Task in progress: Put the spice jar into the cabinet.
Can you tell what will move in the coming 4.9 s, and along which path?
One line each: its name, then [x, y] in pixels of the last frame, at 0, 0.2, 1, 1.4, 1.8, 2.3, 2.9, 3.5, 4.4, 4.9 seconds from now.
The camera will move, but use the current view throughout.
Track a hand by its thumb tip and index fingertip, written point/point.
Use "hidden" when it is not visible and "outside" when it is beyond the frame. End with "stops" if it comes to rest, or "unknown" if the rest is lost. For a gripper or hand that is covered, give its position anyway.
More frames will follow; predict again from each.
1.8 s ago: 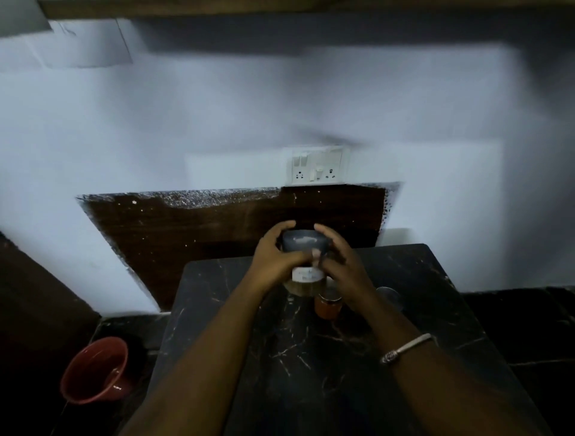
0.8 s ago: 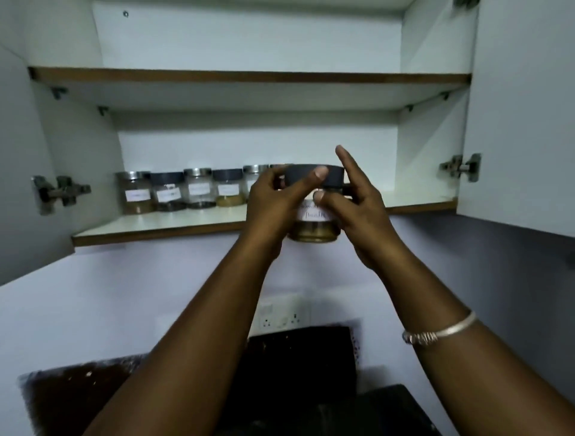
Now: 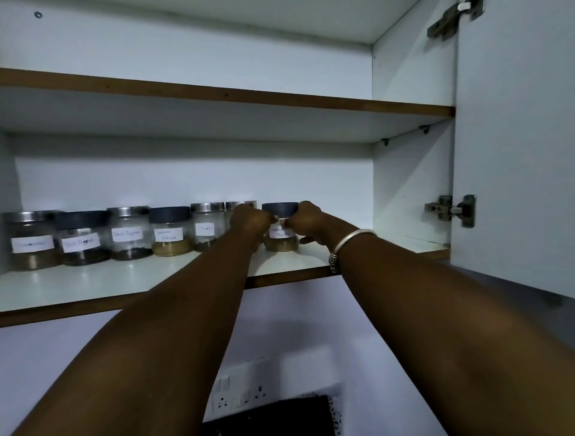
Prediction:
fennel jar with steel lid: outside outside outside outside outside outside outside outside [368, 389] [317, 218]
left hand: [278, 222]/[266, 217] [270, 228]/[272, 224] [262, 230]/[270, 228] [263, 228]/[268, 228] [274, 217]/[281, 209] [306, 400]/[311, 367] outside outside [335, 282]/[345, 273] [310, 187]/[299, 198]
right hand: [284, 226]/[286, 217] [281, 227]/[284, 218] [283, 224]/[290, 215] [284, 228]/[291, 214] [295, 210]/[300, 197] [325, 395]/[316, 371] outside outside [376, 291]/[347, 285] [320, 190]/[324, 195]

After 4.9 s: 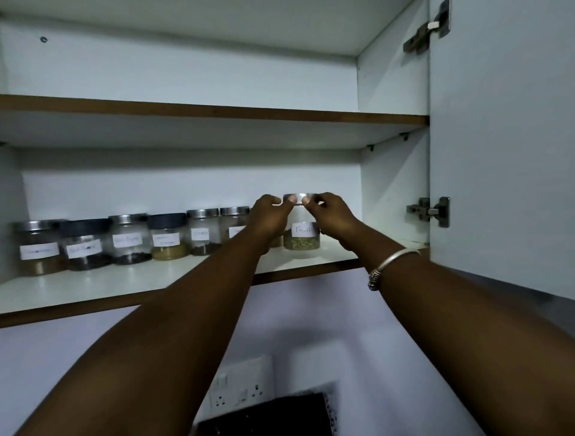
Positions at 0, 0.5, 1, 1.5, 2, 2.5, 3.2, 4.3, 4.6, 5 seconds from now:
red chilli powder jar with steel lid: outside outside outside outside outside outside outside [332, 214] [333, 222] [329, 221]
left hand: [294, 193]/[285, 204] [291, 223]/[290, 225] [289, 228]/[295, 229] [283, 301]/[292, 283] outside outside outside [323, 202]/[315, 207] [312, 219]/[314, 218] [308, 224]/[311, 219]
right hand: [304, 196]/[308, 201] [306, 211]/[305, 211] [307, 222]/[309, 217] [291, 287]/[280, 281] outside outside outside/[286, 434] [329, 223]/[338, 202] [326, 230]/[333, 219] [323, 228]/[327, 221]

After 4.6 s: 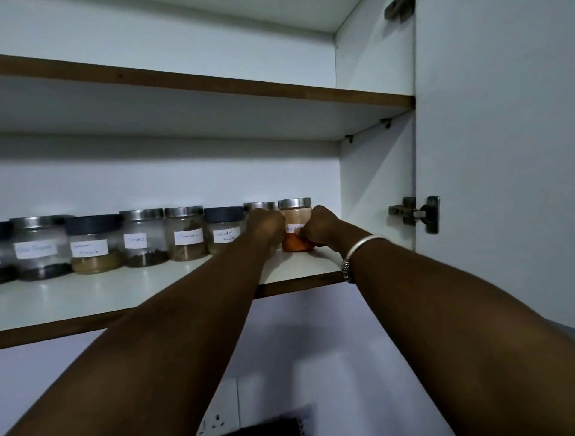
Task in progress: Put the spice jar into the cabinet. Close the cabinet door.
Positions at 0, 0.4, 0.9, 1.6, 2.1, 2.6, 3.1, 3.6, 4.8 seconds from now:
left hand: [279, 219]/[282, 219] [274, 225]/[280, 219] [265, 211]/[275, 209] unknown
right hand: [296, 233]/[306, 220] [295, 230]/[301, 222] [301, 214]/[301, 205] unknown

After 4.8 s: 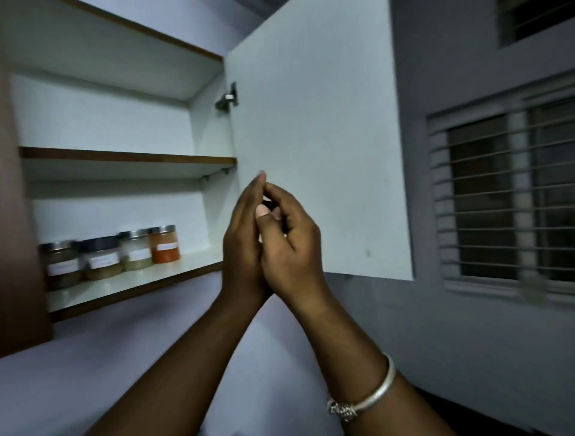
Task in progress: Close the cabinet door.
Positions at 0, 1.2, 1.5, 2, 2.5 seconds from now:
wood-grain cabinet door: [314, 135] [150, 142] [149, 155] [154, 160] [153, 160]
left hand: [264, 203]/[263, 175] [114, 227]/[114, 203] [46, 240]/[40, 228] [57, 268]/[1, 215] [20, 273]/outside
right hand: [265, 209]/[261, 183] [106, 225]/[108, 203] [50, 243]/[55, 200] [53, 260]/[55, 219] [31, 254]/[46, 210]

